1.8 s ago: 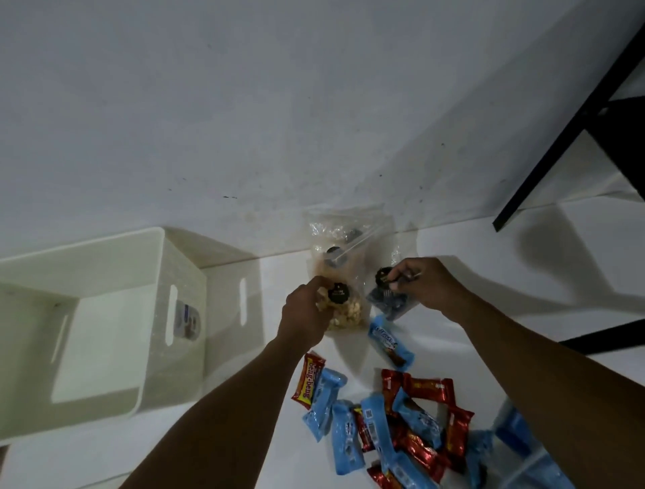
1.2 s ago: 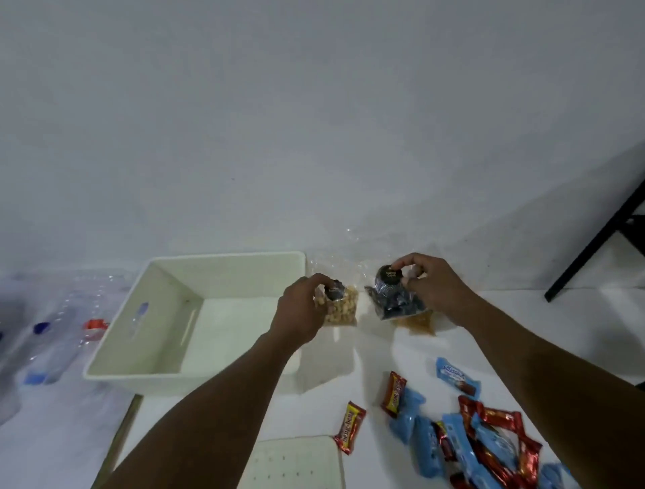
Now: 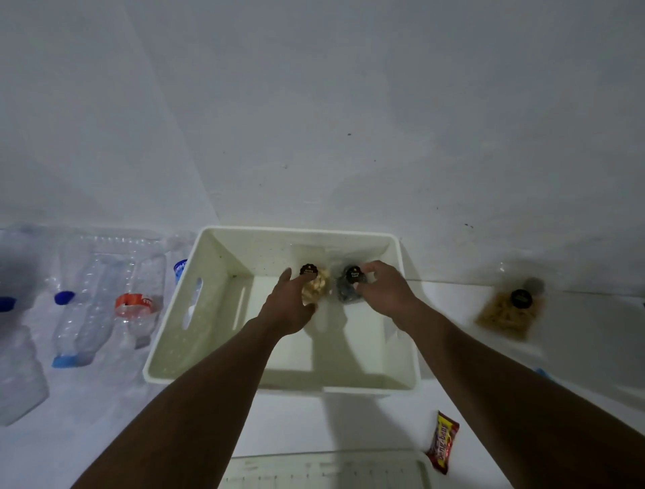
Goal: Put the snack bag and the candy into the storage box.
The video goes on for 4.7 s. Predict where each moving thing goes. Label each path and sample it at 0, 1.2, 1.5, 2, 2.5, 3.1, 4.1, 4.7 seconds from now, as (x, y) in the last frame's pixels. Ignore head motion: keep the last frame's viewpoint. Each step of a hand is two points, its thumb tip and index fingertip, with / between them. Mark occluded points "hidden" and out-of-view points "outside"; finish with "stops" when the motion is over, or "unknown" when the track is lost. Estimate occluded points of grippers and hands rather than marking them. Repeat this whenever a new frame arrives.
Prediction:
clear bag of orange snack sticks: (512, 310) (512, 310) (509, 314) (502, 308) (350, 276) (311, 303) (299, 288) (299, 288)
clear bag of pink snacks: (535, 287) (535, 287) (540, 295) (556, 300) (422, 255) (351, 286) (409, 356) hidden
left hand: (313, 307)/(313, 274) (517, 337)/(512, 307) (519, 319)/(520, 295) (517, 316)/(520, 284) (357, 297)/(352, 259) (298, 307)/(298, 286) (579, 422)/(575, 402) outside
right hand: (360, 283)/(361, 268) (585, 331)/(578, 319) (547, 307)/(541, 296) (562, 296)/(563, 289) (432, 252)/(435, 248) (367, 287)/(363, 280) outside outside

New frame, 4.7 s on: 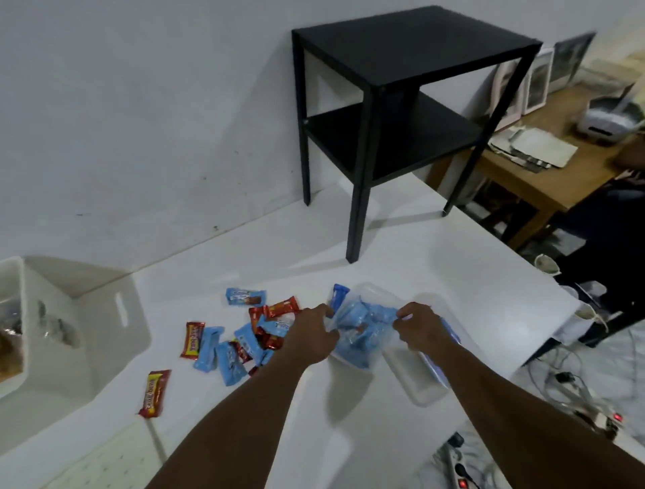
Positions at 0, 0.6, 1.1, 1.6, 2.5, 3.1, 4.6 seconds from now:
clear tub of light blue candies: (363, 326) (395, 311) (452, 331) (398, 301) outside outside outside
clear tub with dark blue candies: (423, 363) (423, 363) (465, 367) (409, 333) outside outside hidden
left hand: (336, 333)/(333, 316) (383, 335)/(360, 302) (447, 364)/(425, 325) (392, 328)/(368, 291) outside outside outside
right hand: (397, 324)/(397, 319) (421, 319)/(413, 303) (462, 333)/(463, 315) (409, 293)/(411, 285) outside outside (4, 343)/outside

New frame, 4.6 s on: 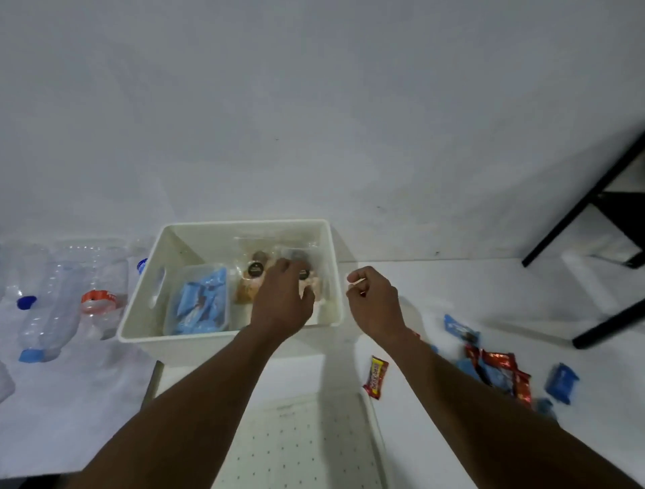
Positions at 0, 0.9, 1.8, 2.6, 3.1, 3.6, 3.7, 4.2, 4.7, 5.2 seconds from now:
handful of blue and red candy bars: hidden (414, 360) (356, 290) (262, 316) stops
handful of red and blue candy bars: (496, 373) (488, 378) (415, 283) (286, 309) stops
small bunch of red-yellow and blue candy bars: (376, 377) (376, 377) (376, 377) (376, 377) (376, 377) (427, 356) (439, 353) (446, 358) (437, 366) (422, 355)
small bunch of mostly blue candy bars: (560, 383) (560, 383) (560, 383) (560, 383) (560, 383) (560, 383) (531, 368) (467, 333) (474, 334) (456, 335)
left hand: (308, 292)/(306, 270) (460, 387)/(440, 349) (375, 305)/(375, 280) (286, 290)/(287, 270) (414, 385)/(398, 350) (472, 368)/(429, 328) (481, 367)/(441, 322) (480, 369)/(452, 340) (444, 369)/(431, 362) (433, 355)/(416, 351)
right hand: (356, 290)/(348, 282) (476, 386)/(478, 355) (426, 278)/(421, 265) (313, 270)/(308, 257) (460, 346)/(467, 335) (521, 365)/(542, 343) (507, 361)/(523, 333) (465, 343)/(456, 319) (476, 347)/(484, 315) (463, 340)/(468, 336)

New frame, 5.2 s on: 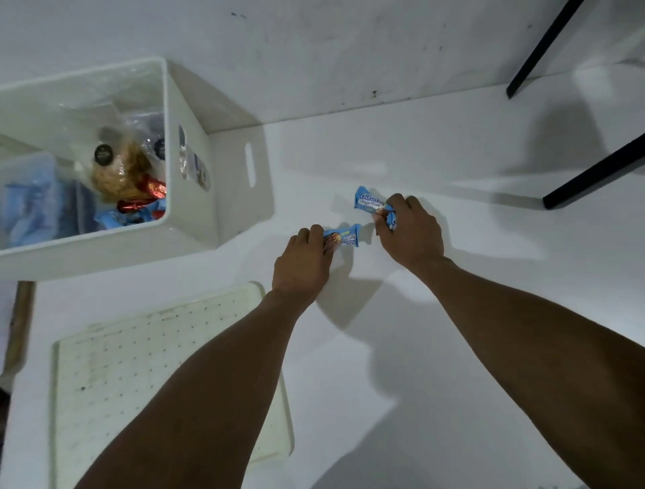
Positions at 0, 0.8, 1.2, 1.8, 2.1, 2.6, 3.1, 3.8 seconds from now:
small bunch of red-yellow and blue candy bars: (333, 238) (63, 178) (121, 195) hidden hidden hidden hidden hidden
small bunch of mostly blue candy bars: (379, 208) (55, 171) (119, 215) hidden hidden hidden hidden hidden
perforated white box lid: (166, 388) (166, 388) (166, 388) (166, 388) (160, 403) (78, 417) outside (44, 169)
left hand: (332, 239)/(317, 235) (21, 182)/(5, 177) (78, 205)/(69, 180) (92, 350)/(68, 316) (99, 406)/(70, 393) outside outside outside
right hand: (380, 214)/(391, 209) (23, 166)/(52, 168) (87, 161)/(89, 160) (190, 350)/(202, 323) (221, 362)/(243, 339) (182, 353)/(195, 313) (99, 185)/(115, 145) (125, 135)/(141, 113)

